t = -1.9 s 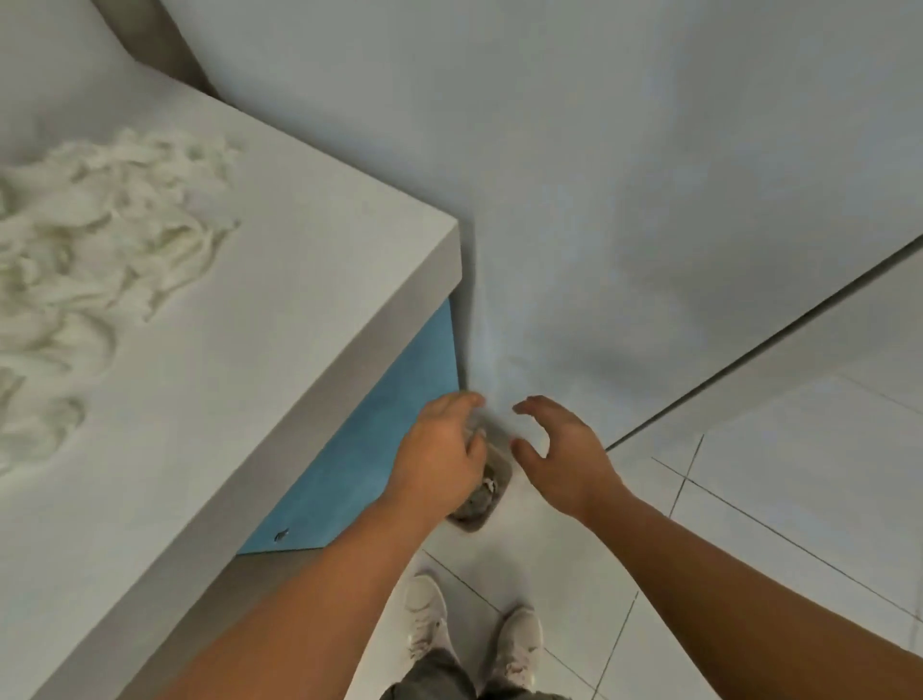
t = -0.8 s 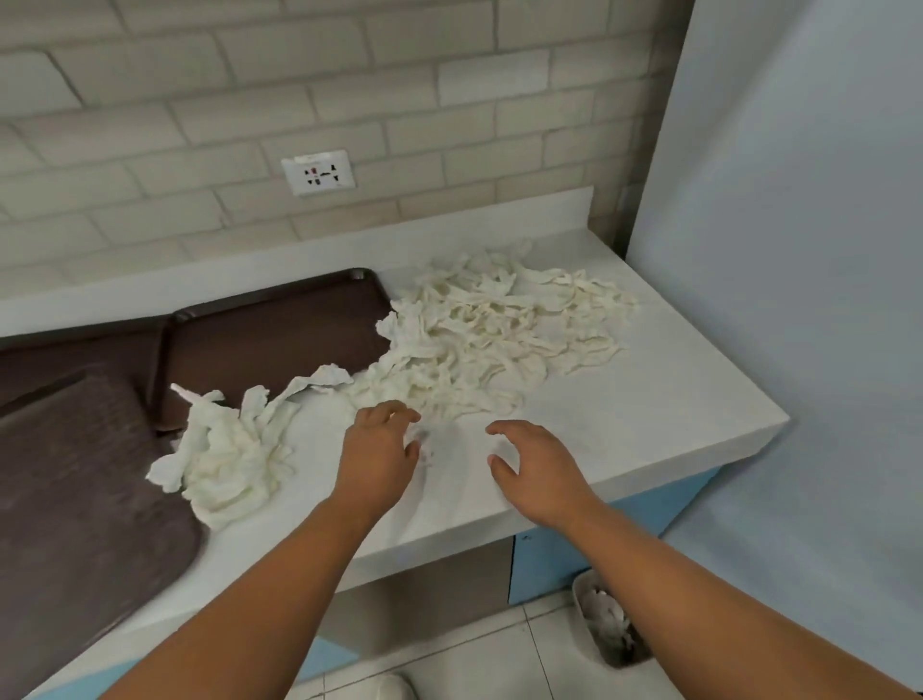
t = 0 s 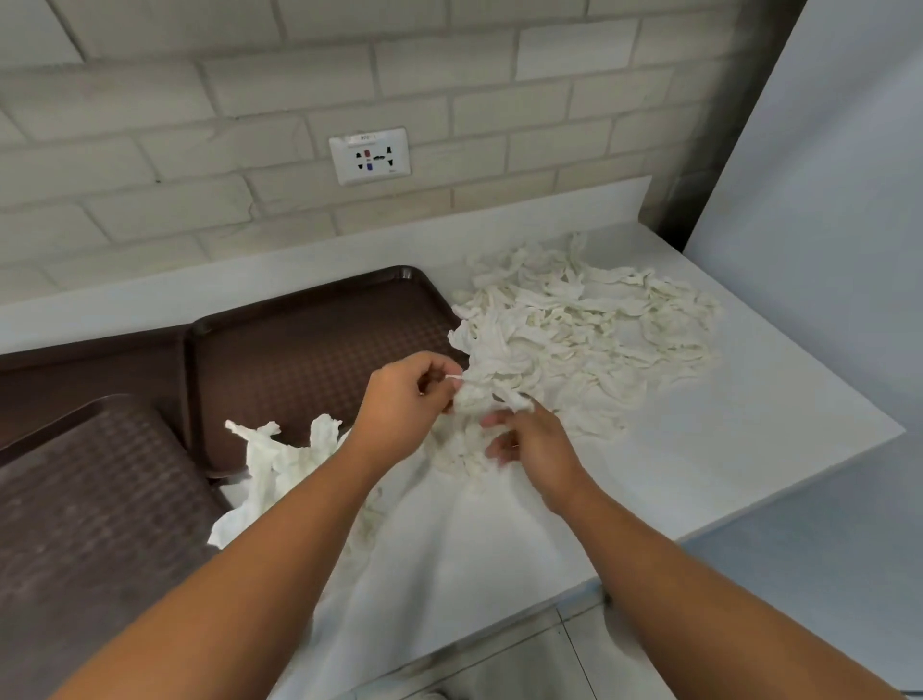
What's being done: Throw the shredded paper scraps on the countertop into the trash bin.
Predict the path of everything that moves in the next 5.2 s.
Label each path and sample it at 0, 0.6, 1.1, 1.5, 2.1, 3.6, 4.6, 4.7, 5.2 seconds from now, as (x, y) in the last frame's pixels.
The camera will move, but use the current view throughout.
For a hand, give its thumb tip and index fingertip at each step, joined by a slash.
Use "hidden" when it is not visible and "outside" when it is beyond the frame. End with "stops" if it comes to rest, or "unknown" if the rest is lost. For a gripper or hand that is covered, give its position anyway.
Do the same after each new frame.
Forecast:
white paper scrap: (451, 378) (467, 385) (471, 386) (550, 363) (900, 529) (698, 619) hidden hidden hidden
white paper scrap: (512, 400) (531, 380) (588, 417) hidden hidden (749, 666) hidden hidden hidden
left hand: (456, 381)/(460, 378) (472, 388)/(472, 383) (479, 386)/(471, 391) (551, 343)/(571, 336) (922, 505)/(910, 509) (701, 639)/(692, 613) (695, 608)/(693, 589) (719, 606)/(716, 585) (871, 566)/(868, 534)
right hand: (509, 411)/(491, 402) (535, 371)/(532, 392) (574, 418)/(574, 413) (685, 399)/(706, 447) outside (753, 669)/(751, 663) (726, 639)/(721, 624) (746, 637)/(741, 619) (909, 589)/(905, 558)

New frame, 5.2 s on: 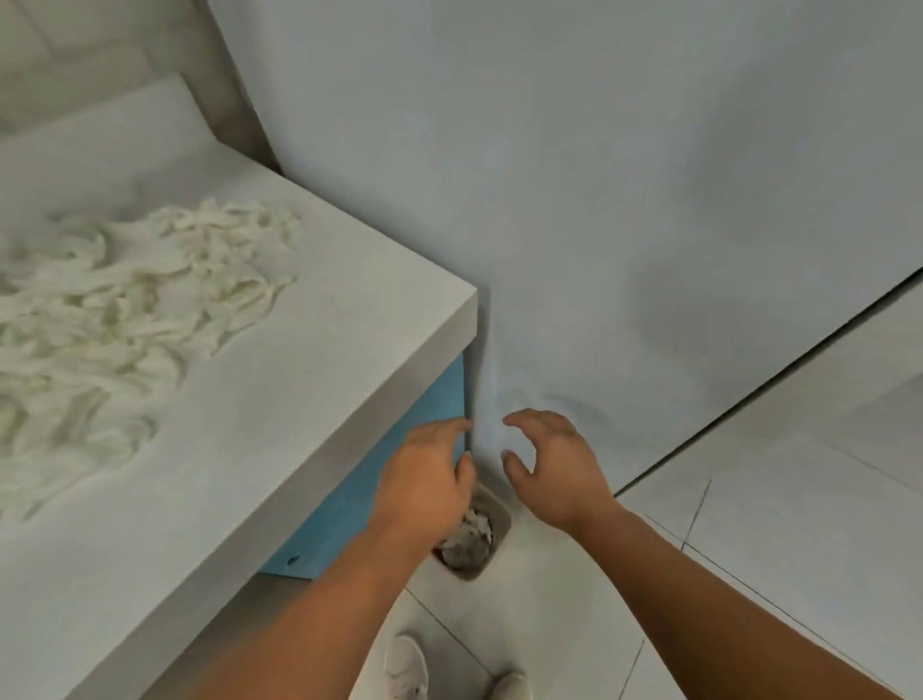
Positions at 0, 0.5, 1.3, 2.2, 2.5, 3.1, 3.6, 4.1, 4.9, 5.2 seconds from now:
white paper scrap: hidden hidden hidden hidden (12, 377) outside (339, 386) (468, 488) (456, 520) hidden
white paper scrap: hidden hidden (65, 471) (128, 425) (153, 409) hidden hidden (531, 494) (513, 532) (503, 540)
left hand: (466, 451)/(465, 416) (209, 423)/(203, 375) outside (54, 415)/(40, 412) outside outside (370, 358)/(368, 368) (464, 460)/(467, 506) (450, 534)/(458, 523) (444, 534)/(450, 519)
right hand: (506, 453)/(507, 419) (289, 439)/(282, 395) (105, 459)/(106, 466) (176, 411)/(132, 417) (121, 392)/(155, 408) (192, 353)/(237, 416) (469, 386)/(484, 445) (536, 496)/(523, 478) (510, 534)/(505, 526) (501, 542)/(497, 531)

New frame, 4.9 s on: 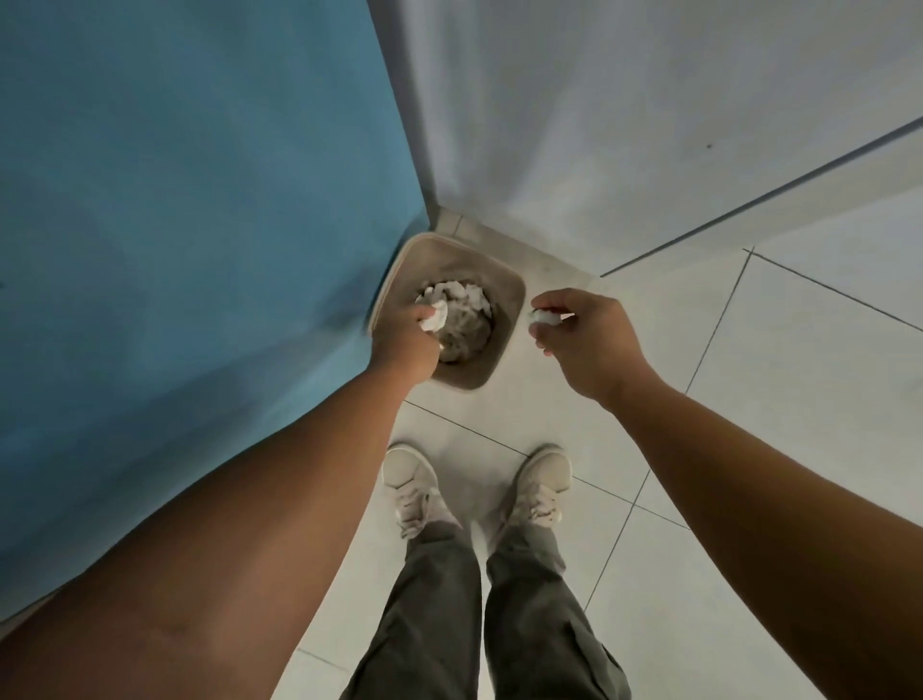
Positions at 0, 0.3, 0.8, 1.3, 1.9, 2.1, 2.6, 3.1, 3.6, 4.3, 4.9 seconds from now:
white paper scrap: (545, 318) (523, 331) (466, 312) hidden hidden hidden hidden hidden hidden hidden hidden
left hand: (430, 340)/(439, 317) (420, 341)/(424, 313) (416, 342)/(425, 321) (429, 335)/(440, 291) unknown
right hand: (539, 321)/(528, 310) (520, 335)/(510, 319) (459, 319)/(459, 293) (522, 340)/(525, 262) unknown

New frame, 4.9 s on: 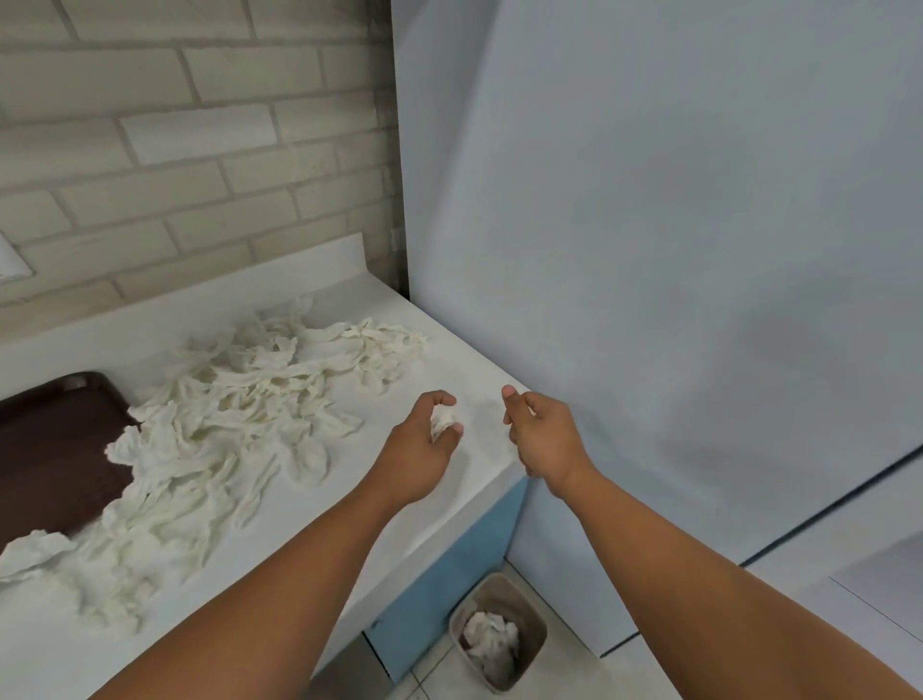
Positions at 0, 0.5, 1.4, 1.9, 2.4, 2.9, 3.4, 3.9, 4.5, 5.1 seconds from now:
white paper scrap: (443, 420) hidden hidden (493, 620) hidden hidden hidden hidden hidden hidden
white paper scrap: hidden hidden (556, 645) (536, 653) (518, 633) hidden hidden hidden hidden hidden
left hand: (460, 418)/(459, 409) (558, 501)/(536, 545) (488, 605)/(486, 623) (500, 639)/(500, 627) (481, 630)/(482, 623) (507, 623)/(510, 614) (568, 544)/(569, 517) (468, 474)/(465, 440) (121, 548)/(123, 523) (156, 509)/(162, 494)
right hand: (509, 384)/(509, 427) (589, 487)/(611, 524) (557, 641)/(555, 642) (540, 646)/(529, 643) (517, 633)/(512, 620) (529, 638)/(536, 624) (582, 579)/(582, 553) (489, 493)/(483, 464) (204, 545)/(205, 510) (192, 534)/(197, 527)

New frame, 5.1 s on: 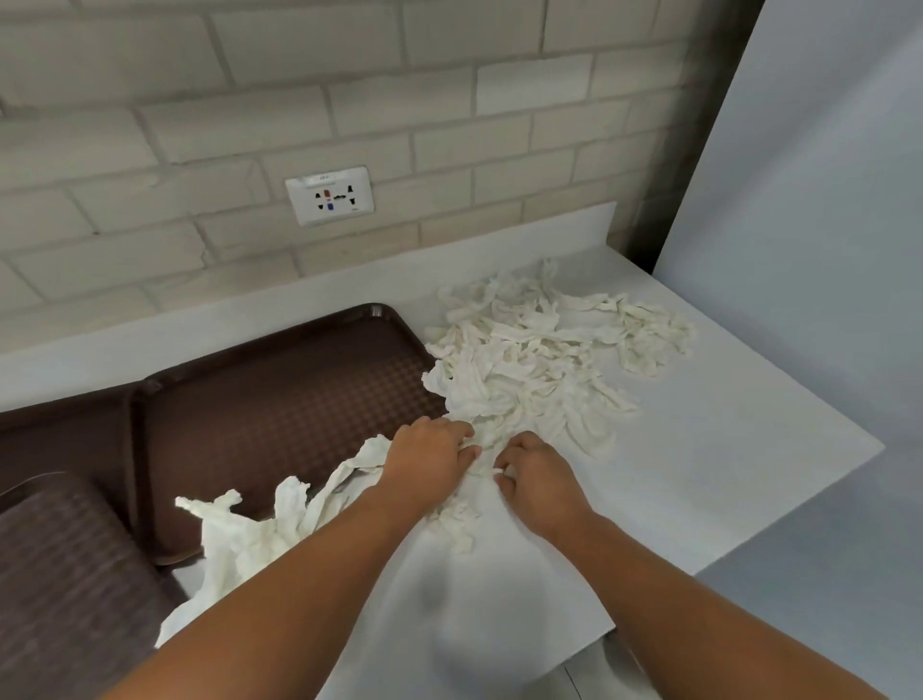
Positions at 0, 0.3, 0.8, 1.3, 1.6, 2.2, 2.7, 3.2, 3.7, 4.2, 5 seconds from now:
long white paper shreds: (470, 443) (469, 437) (456, 390) (468, 371) (506, 387) (565, 419) (580, 509) (620, 520) (837, 598) (789, 690) (693, 637)
white paper scrap: hidden (511, 457) (524, 443) (549, 419) (614, 450) (662, 417) (738, 482) (818, 550) (901, 620) outside outside
left hand: (478, 442)/(472, 429) (471, 432)/(469, 433) (456, 372)/(463, 375) (471, 314)/(468, 322) (517, 300)/(507, 314) (583, 274)/(574, 313) (604, 502)/(590, 496) (617, 509)/(596, 516) (861, 542)/(853, 526) (805, 594)/(796, 625) (692, 651)/(681, 614)
right hand: (501, 472)/(498, 466) (523, 470)/(510, 455) (543, 447)/(530, 426) (572, 403)/(542, 395) (623, 371)/(618, 415) (663, 411)/(649, 432) (700, 436)/(670, 461) (774, 515)/(774, 496) (921, 621)/(907, 609) outside/(890, 697) outside

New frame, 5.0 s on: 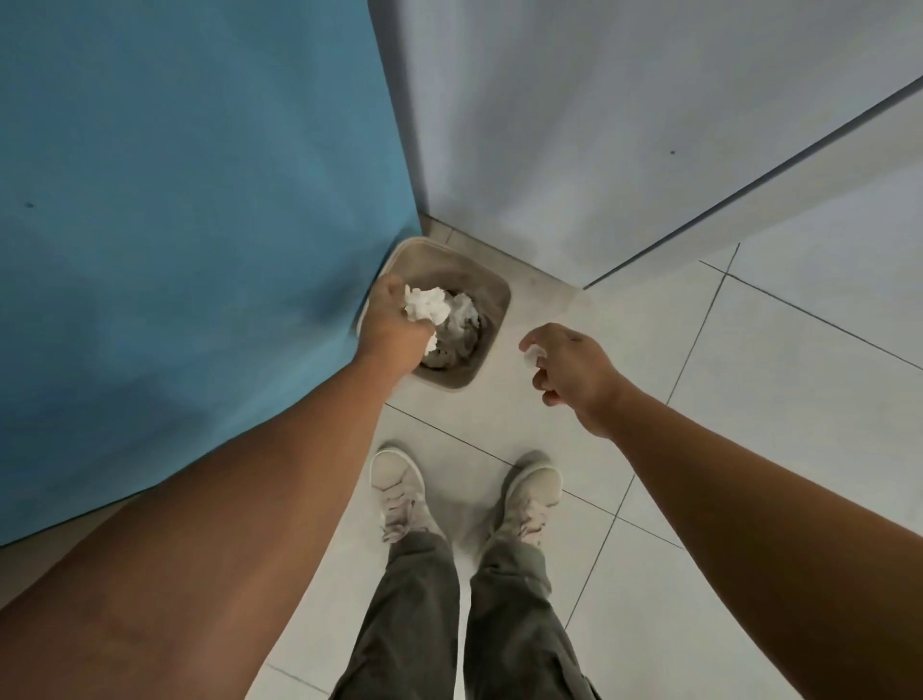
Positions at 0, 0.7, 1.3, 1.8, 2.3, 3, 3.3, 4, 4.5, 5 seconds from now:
left hand: (433, 326)/(407, 282) (392, 356)/(415, 324) unknown
right hand: (542, 346)/(521, 355) (482, 339)/(492, 296) outside unknown

